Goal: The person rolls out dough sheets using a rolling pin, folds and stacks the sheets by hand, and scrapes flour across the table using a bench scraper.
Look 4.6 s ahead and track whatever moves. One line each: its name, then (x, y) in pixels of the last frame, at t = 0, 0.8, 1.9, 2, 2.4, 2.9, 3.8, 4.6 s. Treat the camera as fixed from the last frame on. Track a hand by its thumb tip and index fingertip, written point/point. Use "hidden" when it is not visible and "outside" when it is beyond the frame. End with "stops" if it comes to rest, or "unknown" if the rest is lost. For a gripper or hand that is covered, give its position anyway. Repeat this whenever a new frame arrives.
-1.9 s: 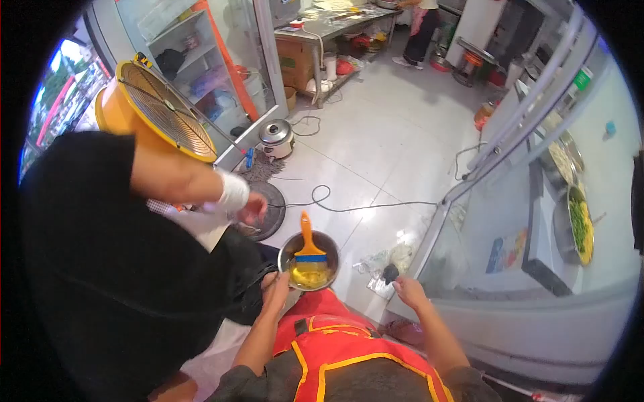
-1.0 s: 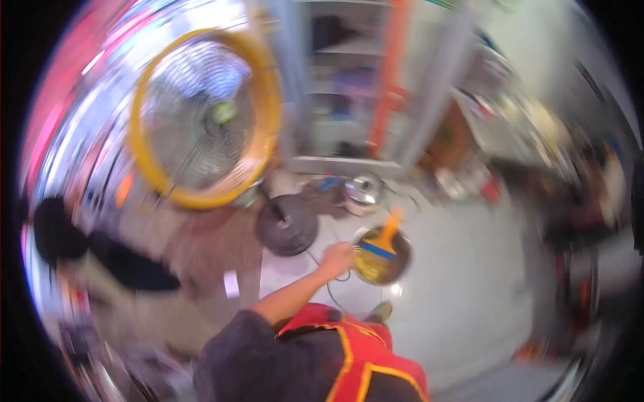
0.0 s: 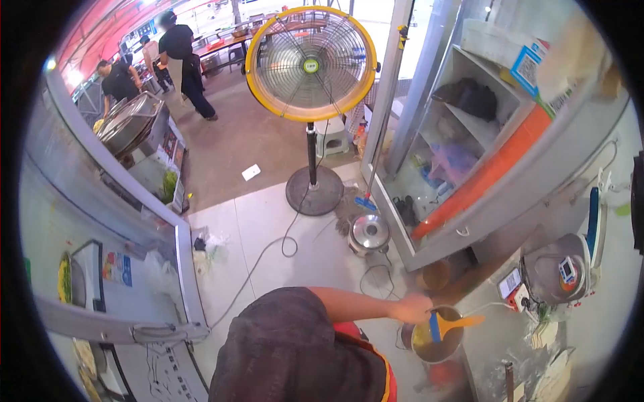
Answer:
metal oil pot with orange brush: (435, 335) (502, 340) (506, 328) stops
yellow bench scraper: hidden outside outside outside outside (561, 393) stops
long wooden rolling pin: hidden (498, 397) (498, 397) (498, 397) (498, 397) (497, 397) (493, 399) outside
rectangular dough sheet: hidden (510, 399) (510, 399) (510, 399) (510, 399) (510, 399) (510, 399) (502, 383)
left hand: (425, 315)/(420, 313) (498, 332)/(490, 334) (496, 380)/(488, 377) (497, 384)/(490, 383) (507, 391)/(508, 386) (513, 378)/(517, 369) (509, 384)/(518, 374) outside
right hand: (411, 368)/(407, 370) outside outside outside outside outside outside (519, 376)/(521, 372)

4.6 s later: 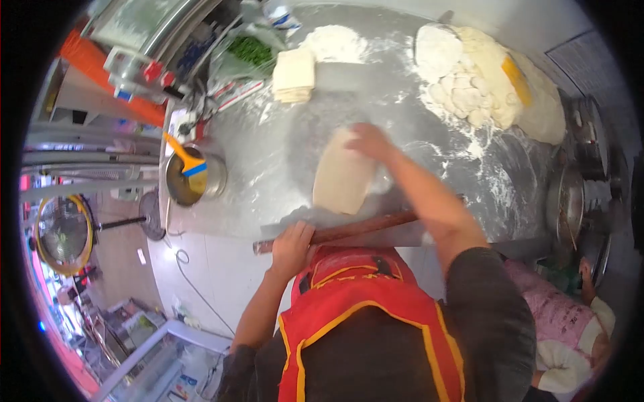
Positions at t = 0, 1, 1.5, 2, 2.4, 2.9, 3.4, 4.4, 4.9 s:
long wooden rolling pin: (357, 227) (373, 157) (372, 168) (368, 189) (376, 229) (344, 231) (326, 220) (353, 224) (369, 223)
rectangular dough sheet: (345, 171) (366, 171) stops
left hand: (312, 248)/(311, 233) (336, 113)/(329, 88) (327, 138)/(319, 114) (312, 215)/(311, 205) (359, 297)/(349, 299) (326, 291)/(315, 297) (313, 286)/(302, 292) (345, 281)/(334, 288) (345, 285)/(335, 281)
right hand: (345, 147)/(350, 134) (437, 138)/(449, 121) (429, 165)/(441, 149) (426, 193)/(424, 179) (394, 199)/(380, 181) (337, 172)/(321, 156) (318, 170)/(301, 152) (339, 174)/(319, 157) (403, 171)/(413, 159)

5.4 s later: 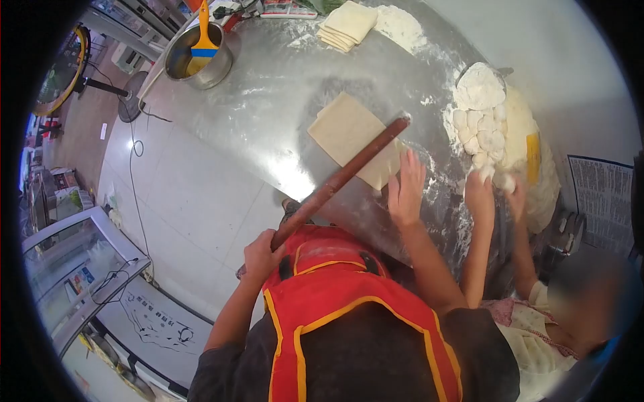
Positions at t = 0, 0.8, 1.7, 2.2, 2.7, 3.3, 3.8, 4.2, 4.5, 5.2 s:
long wooden rolling pin: (327, 190) (327, 188) (304, 169) (348, 200) (318, 186) (360, 138) (345, 156) (316, 148) (250, 102) (243, 82)
rectangular dough sheet: (357, 141) (357, 141) (352, 130) (370, 142) (370, 142) (370, 142) (370, 142) (370, 142) (373, 143) (375, 145)
left hand: (282, 245)/(275, 237) (288, 250)/(281, 244) (263, 229)/(254, 231) (309, 252)/(298, 252) (270, 196)/(265, 185) (328, 92)/(336, 66) (285, 123)/(301, 100) (243, 150)/(242, 139) (202, 177)/(196, 175) (343, 117)/(338, 103)
right hand: (390, 178)/(401, 153) (352, 164)/(345, 139) (320, 141)/(318, 115) (377, 177)/(377, 153) (399, 196)/(401, 176) (417, 179)/(438, 168) (391, 216)/(410, 201) (424, 179)/(440, 157) (404, 182)/(423, 177) (406, 165)/(407, 168)

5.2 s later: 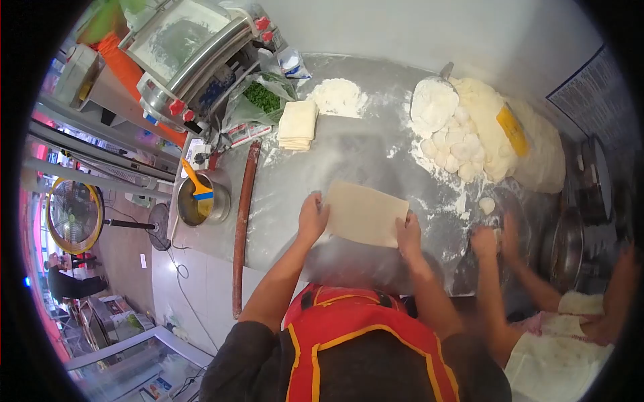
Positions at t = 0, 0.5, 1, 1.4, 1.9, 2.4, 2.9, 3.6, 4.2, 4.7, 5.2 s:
rectangular dough sheet: (366, 214) (363, 214) (363, 214) (363, 214) (363, 214) (363, 214) (363, 214) (365, 215) (368, 203) (370, 78) (368, 80)
left hand: (328, 207)/(320, 196) (301, 184)/(285, 167) (301, 187)/(284, 168) unknown
right hand: (398, 217)/(402, 219) (377, 171)/(393, 153) (337, 77)/(341, 66) (324, 98)/(319, 90) (342, 99)/(342, 83) (363, 106)/(368, 90) (437, 134)/(418, 134) (399, 223)/(407, 222) (398, 193)/(396, 192) (399, 75)/(406, 70) (315, 104)/(319, 91)

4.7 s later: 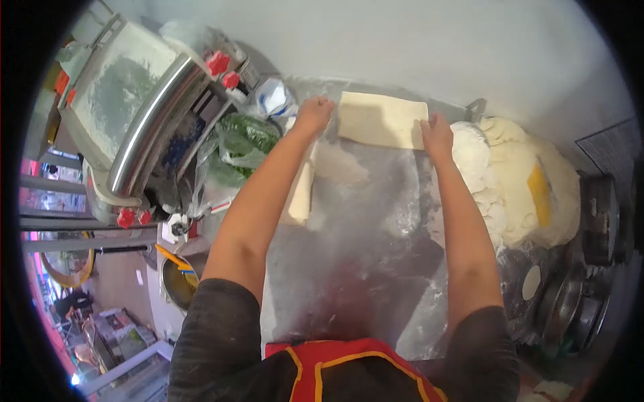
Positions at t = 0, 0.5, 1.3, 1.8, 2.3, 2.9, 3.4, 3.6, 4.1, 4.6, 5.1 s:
rectangular dough sheet: hidden (288, 190) (288, 190) (286, 194) (355, 288) hidden hidden hidden hidden (395, 262) (364, 288)
left hand: (330, 104)/(329, 107) (258, 238)/(254, 228) (262, 234)/(257, 224) (280, 220)/(287, 216) (328, 291)/(321, 272) (367, 291)/(368, 266) (366, 279)/(364, 272) (366, 277)/(367, 269) (375, 277)/(369, 268) (388, 244)/(390, 238) (353, 314)/(356, 304)
right hand: (422, 121)/(430, 112) (309, 172)/(314, 151) (318, 237)/(324, 209) (284, 181)/(297, 165) (369, 301)/(378, 295) (364, 301)/(369, 277) (369, 306)/(378, 285) (370, 299)/(382, 277) (370, 279)/(378, 256) (383, 282)/(391, 255) (358, 312)/(364, 294)

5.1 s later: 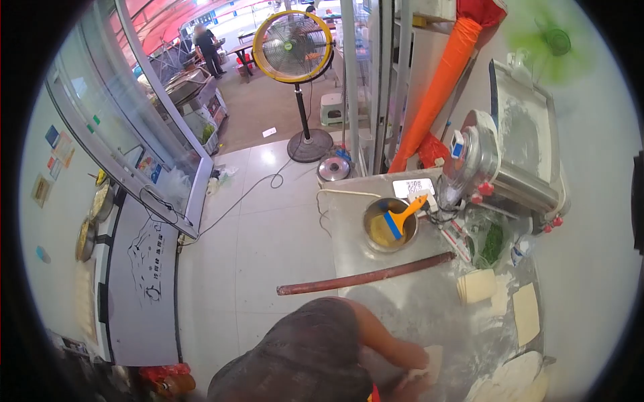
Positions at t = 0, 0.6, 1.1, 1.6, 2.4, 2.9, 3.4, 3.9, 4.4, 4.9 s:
long wooden rolling pin: (367, 277) (367, 277) (379, 274) (373, 333) (422, 346) (393, 348) (388, 346) (382, 344) (403, 355) (422, 349)
rectangular dough sheet: (427, 366) (420, 366) (414, 366) (411, 365) (411, 365) (411, 365) (411, 365) (397, 359) (412, 357) (412, 357)
left hand: (411, 370)/(419, 368) (422, 363)/(431, 357) (353, 286)/(357, 274) (346, 324)/(359, 319) (441, 315)/(458, 300) (391, 333)/(406, 313) unknown
right hand: (411, 372)/(426, 369) (417, 360)/(434, 356) (402, 355)/(426, 350) (409, 382)/(434, 377) (455, 385)/(471, 385) (420, 399)/(433, 401) unknown

